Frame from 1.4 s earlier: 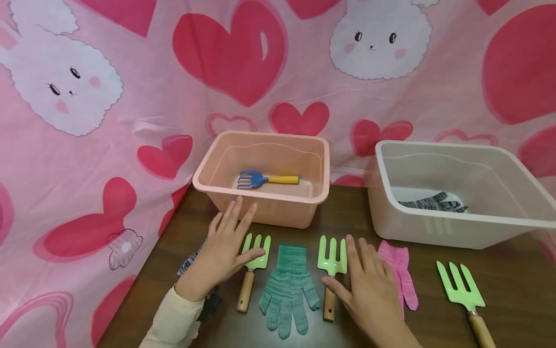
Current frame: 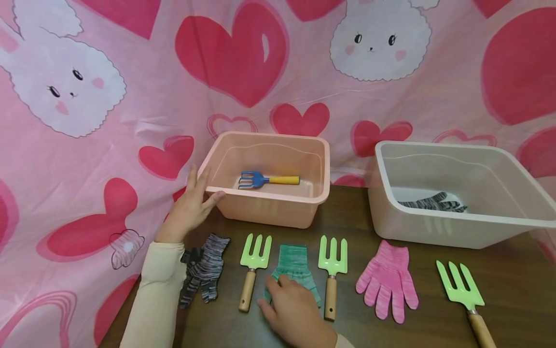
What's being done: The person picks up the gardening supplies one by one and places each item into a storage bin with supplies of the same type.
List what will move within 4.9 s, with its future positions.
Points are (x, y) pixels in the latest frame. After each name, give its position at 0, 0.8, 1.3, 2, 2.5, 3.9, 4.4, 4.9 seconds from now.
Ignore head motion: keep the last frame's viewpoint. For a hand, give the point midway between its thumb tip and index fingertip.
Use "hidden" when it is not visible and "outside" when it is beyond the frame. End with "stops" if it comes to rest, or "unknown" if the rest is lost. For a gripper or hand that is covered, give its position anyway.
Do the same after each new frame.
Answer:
green garden fork with wooden handle: (253, 269) (252, 268) (252, 269) (250, 262) (258, 252) (304, 210) (323, 183) (323, 182)
right hand: (260, 296) (235, 316) (251, 297) (260, 280) (268, 272) (328, 214) (344, 189) (342, 190)

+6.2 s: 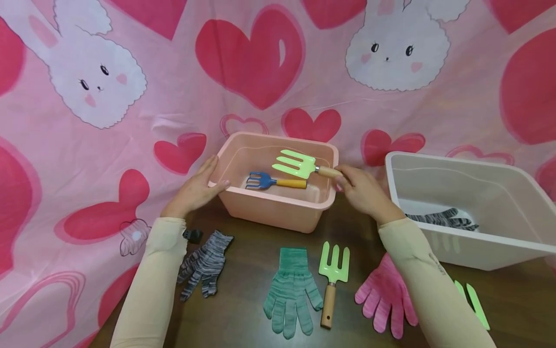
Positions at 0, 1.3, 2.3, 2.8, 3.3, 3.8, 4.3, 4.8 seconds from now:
green garden fork with wooden handle: (314, 169) (287, 154) (278, 158) (281, 152) (283, 156) (281, 156) (281, 183) (281, 183)
right hand: (335, 176) (306, 160) (295, 162) (295, 154) (296, 157) (293, 155) (296, 157) (303, 148)

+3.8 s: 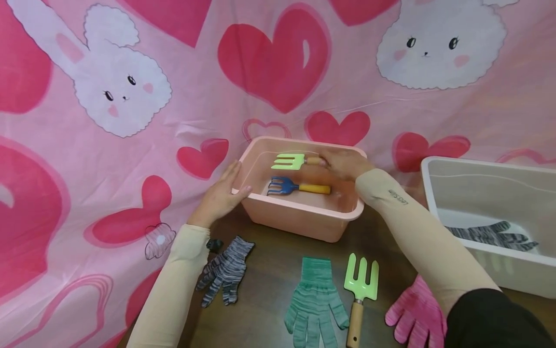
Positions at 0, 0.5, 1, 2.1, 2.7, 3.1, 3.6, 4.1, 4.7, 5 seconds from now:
green garden fork with wooden handle: (304, 160) (305, 189) stops
green garden fork with wooden handle: (359, 299) (359, 299) (359, 299) (359, 299) (359, 299) (359, 298) (357, 295) (358, 296) (363, 293) (367, 287)
right hand: (317, 160) (321, 161) (327, 153) (353, 225) (364, 311) (358, 339) (364, 337) (362, 336) (373, 335) (382, 326)

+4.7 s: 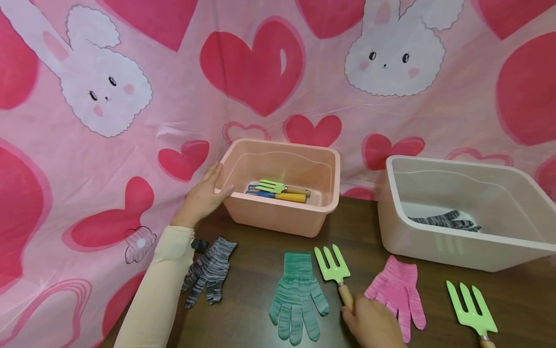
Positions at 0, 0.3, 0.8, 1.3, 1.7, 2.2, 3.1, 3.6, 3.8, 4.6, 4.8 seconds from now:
green garden fork with wooden handle: (340, 281) (343, 276) (345, 269) (349, 264) (352, 262) (361, 253) (380, 234) (379, 230) (371, 228) (351, 215) (348, 211)
right hand: (349, 317) (357, 309) (364, 296) (368, 280) (371, 275) (387, 268) (414, 257) (414, 252) (404, 248) (375, 232) (370, 229)

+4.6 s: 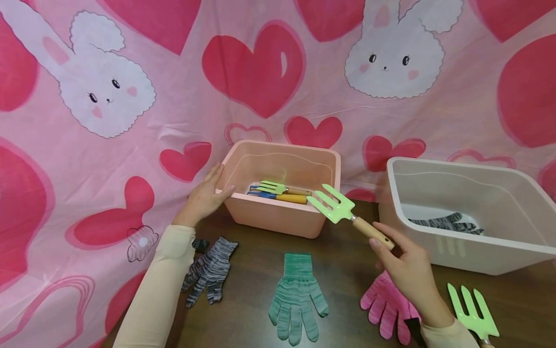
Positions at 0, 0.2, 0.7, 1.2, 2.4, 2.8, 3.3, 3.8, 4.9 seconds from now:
green garden fork with wooden handle: (351, 217) (347, 213) (340, 206) (338, 199) (302, 175) (291, 166) (287, 160) (289, 157) (282, 194)
right hand: (375, 234) (369, 230) (360, 221) (358, 210) (322, 175) (310, 166) (306, 159) (306, 156) (299, 160)

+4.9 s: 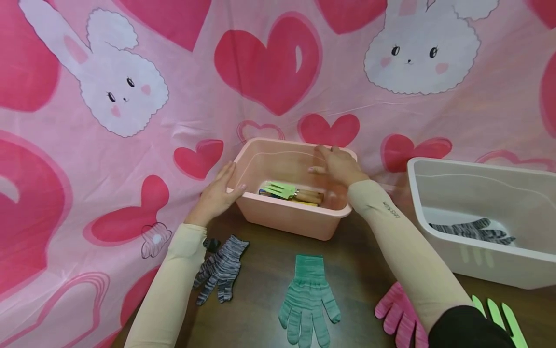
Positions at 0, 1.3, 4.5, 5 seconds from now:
green garden fork with wooden handle: (509, 334) (509, 334) hidden (498, 307)
right hand: (313, 160) (356, 214) unknown

